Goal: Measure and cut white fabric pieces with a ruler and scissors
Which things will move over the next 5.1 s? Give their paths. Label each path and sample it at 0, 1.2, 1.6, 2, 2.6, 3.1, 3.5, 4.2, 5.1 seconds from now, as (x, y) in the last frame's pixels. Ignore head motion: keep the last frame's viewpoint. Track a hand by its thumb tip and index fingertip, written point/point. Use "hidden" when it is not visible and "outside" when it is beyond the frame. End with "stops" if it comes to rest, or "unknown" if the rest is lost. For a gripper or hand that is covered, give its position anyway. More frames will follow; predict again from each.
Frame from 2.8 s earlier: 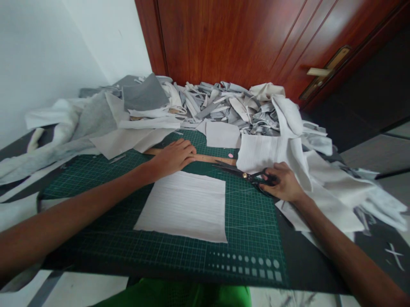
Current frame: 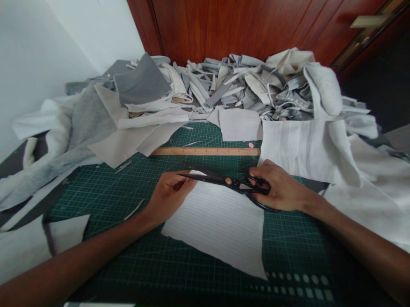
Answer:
black tailor scissors: (229, 182) (234, 172) (248, 156) (250, 164) (238, 185) (235, 185) (234, 184) (236, 185) (248, 171)
left hand: (200, 179)/(206, 191) (198, 175)/(203, 186) (212, 197)/(217, 186) (209, 185)/(215, 183) (205, 187)/(213, 187) (205, 188)/(212, 193) (205, 187)/(205, 195) (204, 188)/(199, 200) (202, 183)/(210, 187)
right hand: (252, 193)/(256, 190) (248, 185)/(264, 190) (250, 176)/(265, 178) (254, 183)/(265, 179) (258, 193)/(264, 186) (254, 194)/(262, 186) (253, 194)/(263, 187) (254, 195)/(265, 189) (259, 185)/(273, 185)

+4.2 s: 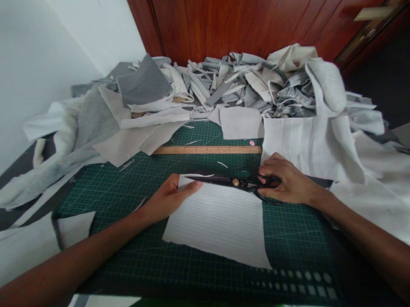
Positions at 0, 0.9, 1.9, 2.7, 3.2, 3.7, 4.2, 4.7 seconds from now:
black tailor scissors: (236, 182) (249, 169) (246, 180) (244, 181) (244, 182) (245, 179) (246, 180) (253, 163)
left hand: (204, 185)/(200, 198) (203, 180)/(210, 185) (198, 175)/(207, 178) (201, 177)/(206, 179) (200, 176)/(206, 177) (199, 176)/(204, 181) (201, 176)/(205, 182) (202, 178)/(209, 178)
right hand: (254, 192)/(266, 186) (259, 183)/(273, 183) (264, 189)/(270, 179) (261, 187)/(270, 179) (261, 188)/(273, 181) (262, 187)/(276, 182) (262, 188)/(278, 183) (266, 175)/(281, 179)

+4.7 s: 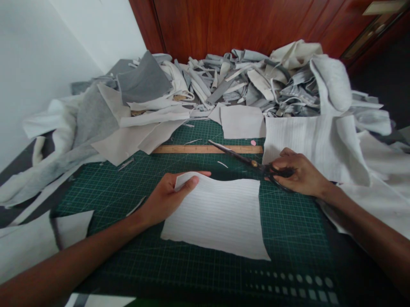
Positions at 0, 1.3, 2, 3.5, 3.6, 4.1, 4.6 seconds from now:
black tailor scissors: (254, 164) (251, 168) (248, 173) stops
white ribbed fabric square: (217, 215) (204, 196) (203, 202) (205, 205) stops
left hand: (202, 178)/(208, 178) (188, 163)/(193, 166) (189, 166)/(195, 167) (190, 167)/(197, 170) stops
right hand: (267, 176)/(283, 180) (269, 177)/(279, 171) (266, 179)/(277, 172) (266, 181)/(278, 177) (266, 181)/(279, 177) (267, 181)/(280, 178) (266, 181)/(282, 180)

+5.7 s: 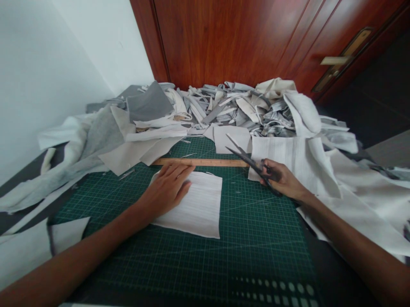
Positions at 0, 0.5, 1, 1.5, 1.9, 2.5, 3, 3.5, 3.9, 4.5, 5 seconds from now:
black tailor scissors: (252, 164) (239, 180) (237, 184) (237, 185) (238, 186) (237, 185) (242, 177) (238, 185) stops
white ribbed fabric square: (187, 202) (182, 205) (188, 215) (187, 215) (188, 215) (188, 214) (188, 214) (190, 217) stops
left hand: (189, 182)/(195, 168) (188, 180)/(187, 180) (197, 188)/(196, 188) (197, 186)/(195, 187) (197, 186)/(195, 187) (196, 187)/(194, 187) (191, 186)/(187, 185) (195, 189)/(190, 189) stops
right hand: (258, 180)/(268, 178) (254, 187)/(262, 182) (254, 189)/(262, 182) (253, 190)/(264, 184) (253, 190)/(264, 185) (253, 189)/(264, 187) (256, 186)/(267, 186) (253, 191)/(262, 184) (254, 192)/(262, 186) (252, 193)/(263, 186) (252, 192)/(264, 188)

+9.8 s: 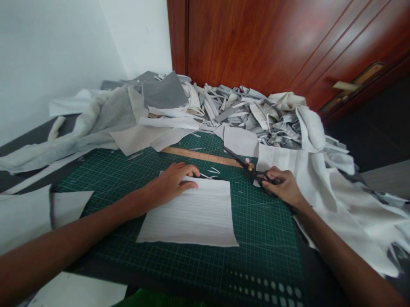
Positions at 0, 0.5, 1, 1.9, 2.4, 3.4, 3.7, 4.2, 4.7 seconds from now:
black tailor scissors: (252, 169) (316, 153) (290, 152) (252, 184) stops
white ribbed fabric square: (189, 211) (190, 209) (191, 203) stops
left hand: (196, 184)/(197, 179) (203, 183)/(202, 183) (207, 178)/(204, 180) (207, 178)/(205, 180) stops
right hand: (260, 181)/(271, 188) (283, 163)/(275, 174) (279, 163)/(284, 163) (269, 189)/(266, 178) (264, 189)/(264, 179) (260, 192)/(263, 181) stops

